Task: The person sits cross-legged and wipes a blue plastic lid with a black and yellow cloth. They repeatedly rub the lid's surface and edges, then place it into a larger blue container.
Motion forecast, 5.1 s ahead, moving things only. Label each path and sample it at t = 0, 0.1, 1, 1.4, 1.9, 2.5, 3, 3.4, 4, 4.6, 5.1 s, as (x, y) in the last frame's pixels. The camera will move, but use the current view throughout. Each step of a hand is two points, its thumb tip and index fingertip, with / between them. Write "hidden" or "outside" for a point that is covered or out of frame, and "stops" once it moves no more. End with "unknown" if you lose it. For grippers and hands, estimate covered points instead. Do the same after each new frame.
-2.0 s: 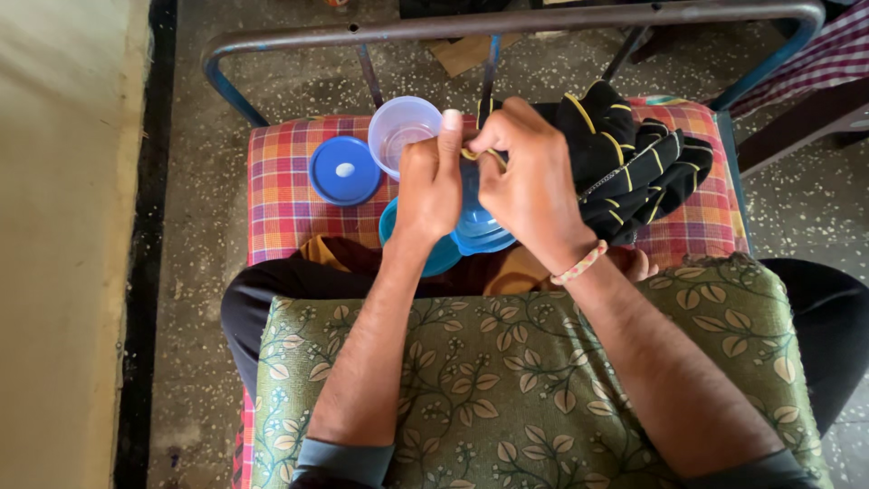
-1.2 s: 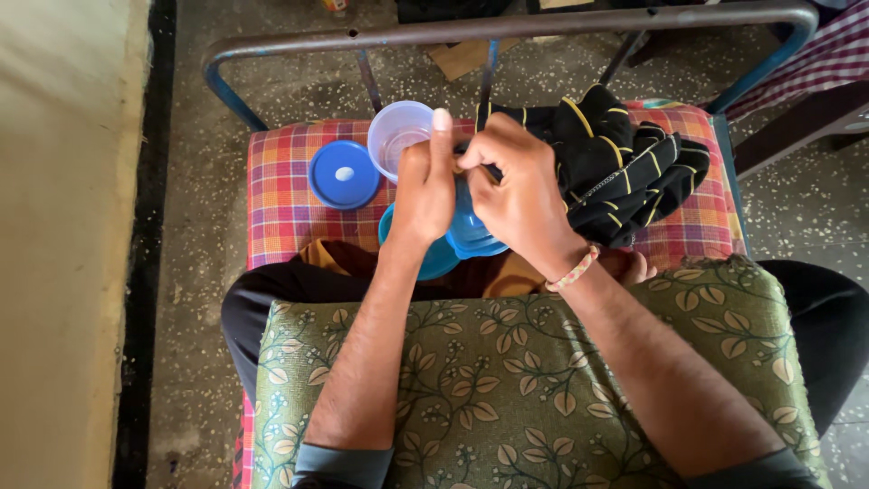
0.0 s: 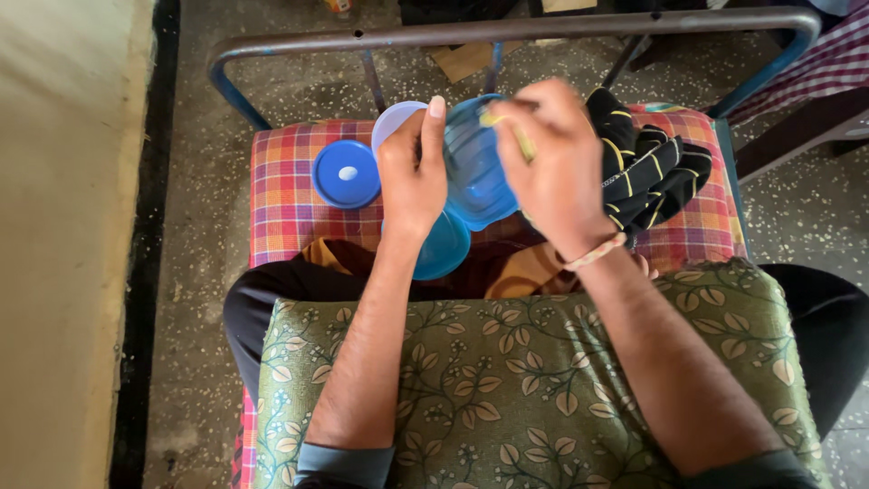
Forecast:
translucent blue square lid: (479, 162) (470, 164) (473, 138) (461, 155) (473, 157) (476, 132) (491, 153) (486, 130) (494, 94) (488, 106) (519, 109)
left hand: (439, 105)/(440, 141) (428, 104)/(444, 124) (410, 106)/(433, 114) (412, 105)/(431, 109) (422, 105)/(438, 129) (445, 114)/(442, 114) (456, 129)/(463, 116) (447, 118)/(450, 115) (471, 117)/(470, 90) (470, 124)/(467, 104) (507, 147)/(504, 117)
right hand: (489, 132)/(485, 118) (478, 146)/(469, 130) (448, 193)/(449, 179) (474, 145)/(464, 129) (490, 129)/(478, 111) (492, 136)/(470, 112) (511, 132)/(503, 119) (541, 94)/(531, 76) (495, 131)/(511, 117) (492, 151)/(498, 126) (515, 118)/(527, 120)

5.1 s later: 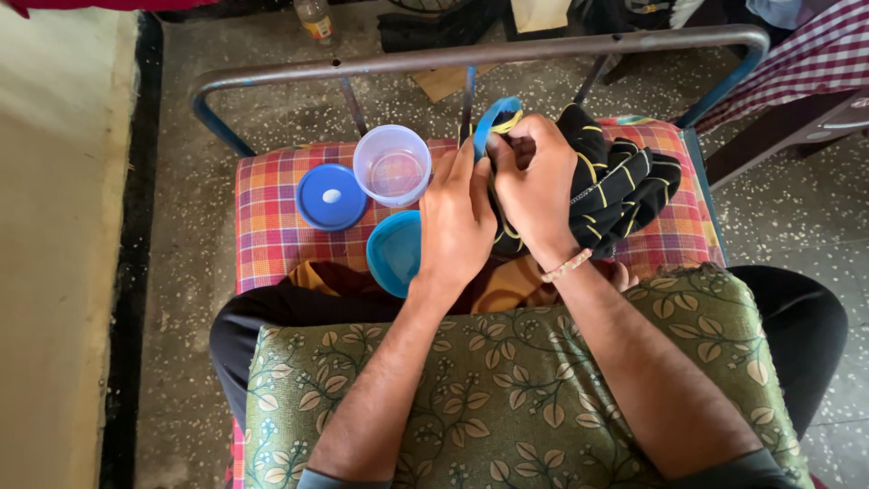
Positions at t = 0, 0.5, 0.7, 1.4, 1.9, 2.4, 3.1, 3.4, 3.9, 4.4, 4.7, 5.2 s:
translucent blue square lid: (492, 130) (468, 124) (495, 138) (485, 130) (469, 134) (491, 137) (463, 131) (476, 143) (463, 139) (465, 162) (466, 167) (451, 182)
left hand: (482, 166)/(478, 138) (444, 147)/(446, 132) (482, 165)/(479, 144) (462, 155)/(463, 145) (448, 155)/(450, 132) (474, 162)/(474, 148) (418, 140)/(430, 148) (446, 150)/(453, 130) (415, 146)/(418, 128) (430, 147)/(434, 128) (431, 144)/(437, 131) (419, 140)/(423, 154)
right hand: (490, 138)/(501, 139) (475, 160)/(481, 154) (494, 139)/(506, 140) (483, 150)/(497, 149) (471, 163)/(476, 142) (487, 147)/(503, 140) (464, 184)/(431, 165) (472, 155)/(453, 125) (452, 185)/(425, 161) (487, 155)/(470, 136) (483, 140)/(471, 128) (466, 165)/(453, 148)

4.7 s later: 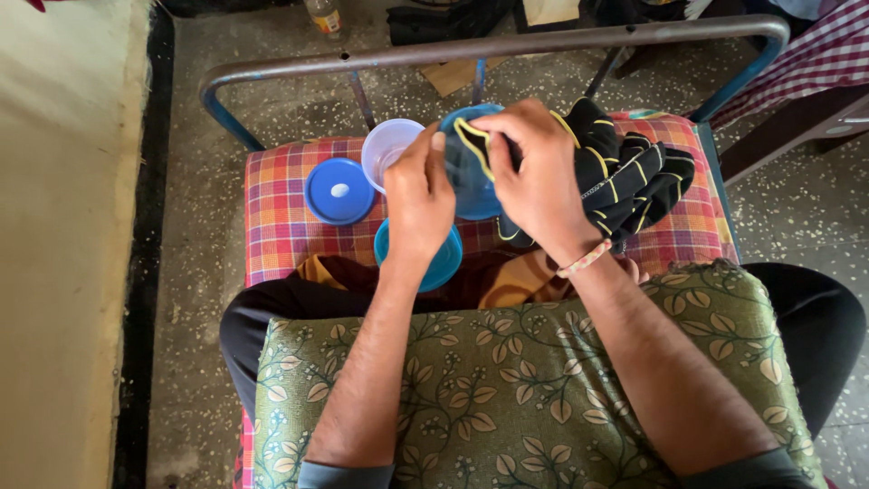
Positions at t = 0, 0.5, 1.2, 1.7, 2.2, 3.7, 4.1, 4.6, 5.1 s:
translucent blue square lid: (472, 160) (458, 175) (470, 201) (461, 178) (470, 127) (445, 132) (448, 148) (457, 162) (441, 162)
left hand: (437, 137)/(443, 124) (425, 133)/(429, 148) (448, 143)/(449, 158) (430, 138)/(433, 151) (454, 138)/(449, 115) (395, 129)/(404, 114) (400, 128)/(410, 115) (412, 132)/(419, 129) (387, 136)/(401, 141)
right hand: (490, 133)/(478, 121) (473, 158)/(459, 141) (466, 147)/(488, 152) (488, 158)/(509, 121) (463, 154)/(465, 142) (491, 159)/(478, 156) (477, 171)/(508, 121) (477, 174)/(497, 144) (472, 192)/(503, 149)

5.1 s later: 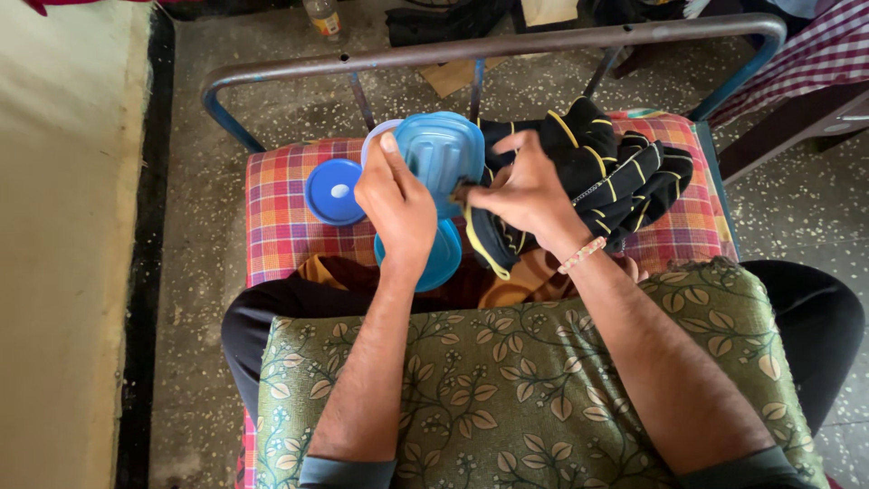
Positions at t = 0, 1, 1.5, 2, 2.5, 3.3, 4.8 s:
translucent blue square lid: (440, 163) (459, 173) (450, 160) (452, 169) (423, 153) (440, 150) (450, 153)
left hand: (387, 138)/(400, 143) (430, 138)/(432, 150) (413, 138)/(423, 155) (416, 141)/(420, 148) (383, 137)/(393, 151) (410, 137)/(411, 141) (429, 147)/(429, 144)
right hand: (471, 193)/(501, 150) (480, 139)/(483, 131) (457, 167)/(485, 100) (462, 161)/(495, 102) (440, 198)/(459, 135) (457, 196)/(449, 141) (460, 154)/(496, 132)

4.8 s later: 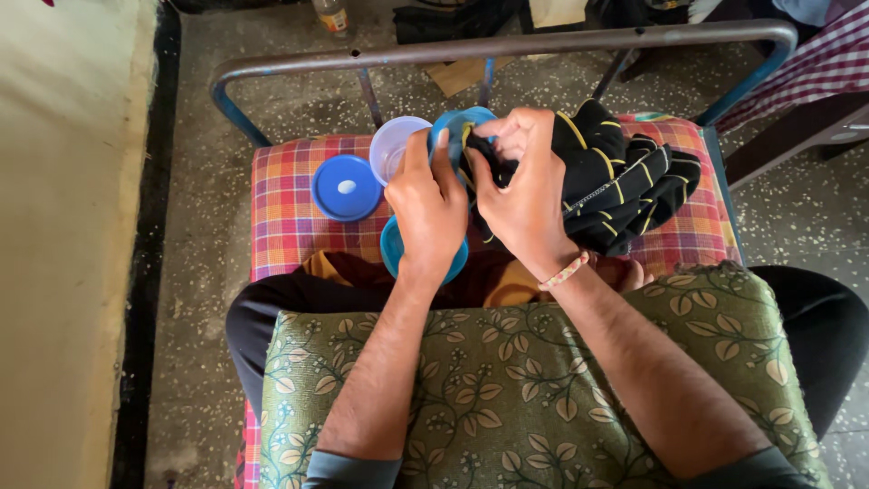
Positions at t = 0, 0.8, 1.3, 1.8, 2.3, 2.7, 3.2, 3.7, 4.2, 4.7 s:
translucent blue square lid: (460, 149) (421, 147) (435, 159) (438, 159) (418, 154) (426, 149) (424, 148) (454, 156) (444, 149) (471, 151)
left hand: (440, 143)/(439, 140) (383, 132)/(390, 148) (394, 137)/(400, 138) (394, 140)/(406, 145) (367, 141)/(388, 153) (378, 134)/(393, 148) (374, 135)/(392, 143) (408, 134)/(418, 144) (398, 126)/(407, 129) (496, 162)/(454, 140)
right hand: (471, 151)/(509, 129) (475, 180)/(461, 165) (473, 160)/(462, 137) (473, 158)/(466, 132) (462, 168)/(453, 154) (468, 156)/(461, 144) (494, 135)/(498, 137) (574, 83)/(576, 91) (477, 148)/(478, 146) (540, 109)/(561, 98)

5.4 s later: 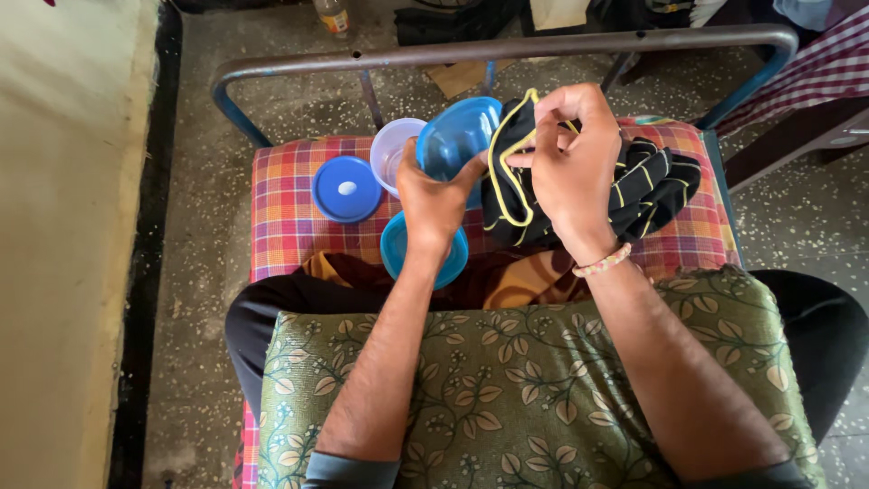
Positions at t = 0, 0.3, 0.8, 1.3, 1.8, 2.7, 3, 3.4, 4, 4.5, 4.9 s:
translucent blue square lid: (459, 149) (464, 140) (438, 132) (423, 137) (419, 142) (459, 138) (455, 150) (459, 161) (442, 146) (473, 166) (440, 159)
black cloth with yellow stripes: (614, 183) (611, 177) (595, 170) (598, 171) (573, 175) (606, 177) (600, 176) (609, 177) stops
left hand: (486, 154)/(456, 142) (512, 165)/(466, 137) (449, 145)/(427, 126) (431, 142)/(410, 127) (426, 130)/(401, 124) (443, 128)/(449, 130) (443, 131)/(452, 138) (451, 141)/(453, 156) (424, 141)/(424, 142) (475, 150)/(474, 151) (415, 146)/(425, 145)
right hand: (544, 113)/(544, 108) (522, 123)/(529, 114) (474, 196)/(490, 148) (479, 167)/(484, 164) (581, 127)/(580, 113) (490, 136)/(515, 104) (489, 149)/(486, 128) (480, 150)/(496, 112) (460, 167)/(477, 139) (490, 136)/(528, 105) (467, 165)/(496, 145)

